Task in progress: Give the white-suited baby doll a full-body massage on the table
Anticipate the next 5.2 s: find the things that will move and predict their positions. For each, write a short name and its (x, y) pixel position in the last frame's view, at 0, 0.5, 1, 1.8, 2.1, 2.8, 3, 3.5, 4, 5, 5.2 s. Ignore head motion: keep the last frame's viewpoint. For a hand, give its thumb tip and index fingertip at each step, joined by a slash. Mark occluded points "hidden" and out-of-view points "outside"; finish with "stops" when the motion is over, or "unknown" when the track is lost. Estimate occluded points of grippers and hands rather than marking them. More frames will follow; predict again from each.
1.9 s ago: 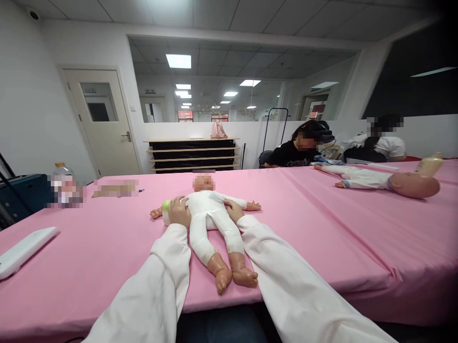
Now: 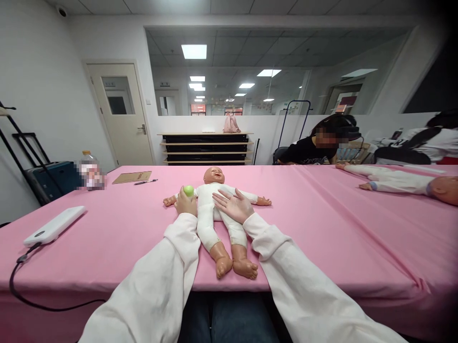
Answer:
left hand: (194, 196)/(183, 186) (220, 199)/(216, 182) (233, 214)/(237, 198) (225, 206)/(230, 198) (233, 215)/(239, 204) (229, 209)/(233, 200) (231, 213)/(235, 206) (226, 208)/(230, 201) (229, 209)/(232, 199) (228, 203)/(232, 204) (227, 205)/(233, 207)

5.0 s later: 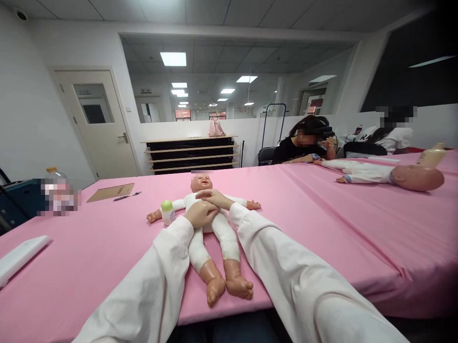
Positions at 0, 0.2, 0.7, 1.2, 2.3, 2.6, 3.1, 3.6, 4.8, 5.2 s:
left hand: (216, 211)/(221, 212) (216, 213)/(222, 214) (213, 211)/(218, 212) (215, 217)/(217, 220) (202, 213)/(209, 214) (206, 216)/(212, 219) (201, 214)/(207, 217) (201, 214)/(210, 213) (204, 216)/(212, 212) (208, 219)/(216, 219)
right hand: (202, 198)/(197, 197) (194, 203)/(189, 206) (200, 193)/(197, 197) (191, 206)/(190, 207) (199, 193)/(196, 197) (196, 202)/(191, 205) (205, 197)/(199, 198) (203, 198)/(195, 195) (199, 199)/(193, 200) (204, 199)/(195, 200)

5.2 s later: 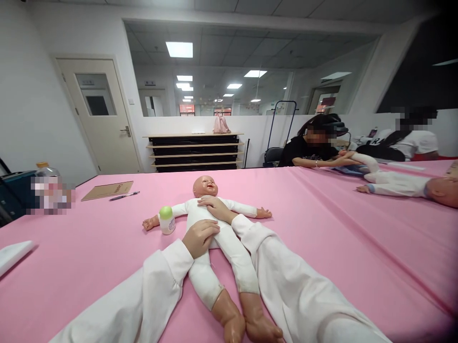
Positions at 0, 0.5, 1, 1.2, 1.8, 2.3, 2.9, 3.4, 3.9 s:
left hand: (212, 233)/(222, 234) (207, 227)/(216, 226) (206, 227)/(216, 225) (200, 218)/(207, 218) (194, 205)/(191, 202) (195, 206)/(195, 199) (190, 208)/(189, 203) (193, 208)/(194, 200) (195, 221)/(200, 211)
right hand: (207, 206)/(197, 207) (214, 203)/(205, 203) (214, 203)/(206, 202) (215, 205)/(207, 202) (226, 206)/(229, 202) (225, 208)/(223, 201) (229, 209)/(230, 202) (226, 210)/(225, 202) (229, 217)/(226, 205)

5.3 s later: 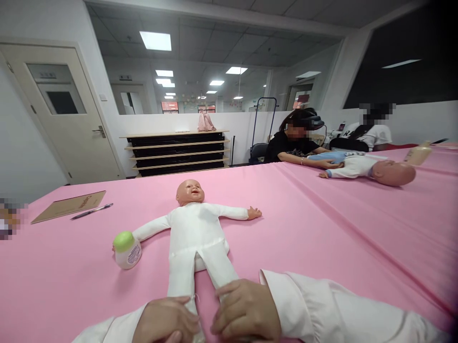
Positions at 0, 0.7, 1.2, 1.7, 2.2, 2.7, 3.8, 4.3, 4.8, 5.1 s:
left hand: (182, 327)/(193, 342) (192, 333)/(204, 331) (190, 294)/(194, 266) outside (159, 243)/(159, 223) (144, 236)/(140, 221) (169, 200)/(165, 199) (168, 204)/(154, 197) (168, 235)/(170, 222) (171, 206)/(161, 197)
right hand: outside (237, 341)/(218, 334) (224, 301)/(205, 275) outside (243, 218)/(243, 204) (248, 222)/(248, 212) (222, 188)/(227, 186) (219, 199)/(227, 185) (220, 227)/(215, 212) (218, 196)/(224, 183)

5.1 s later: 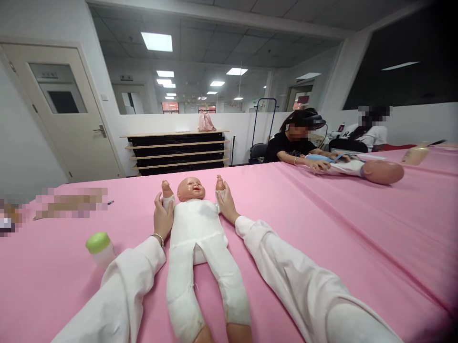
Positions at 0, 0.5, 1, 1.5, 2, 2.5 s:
white-suited baby doll: (196, 223) (197, 223) (201, 224) (219, 220) (216, 214) (214, 214)
left hand: (171, 203)/(161, 194) (170, 202)/(158, 194) (175, 231)/(177, 218) (189, 199)/(177, 192) (185, 192)/(175, 187) (189, 223)/(192, 212)
right hand: (218, 193)/(223, 182) (217, 194)/(222, 183) (237, 218)/(234, 201) (232, 192)/(238, 178) (236, 187)/(241, 179) (237, 213)/(231, 199)

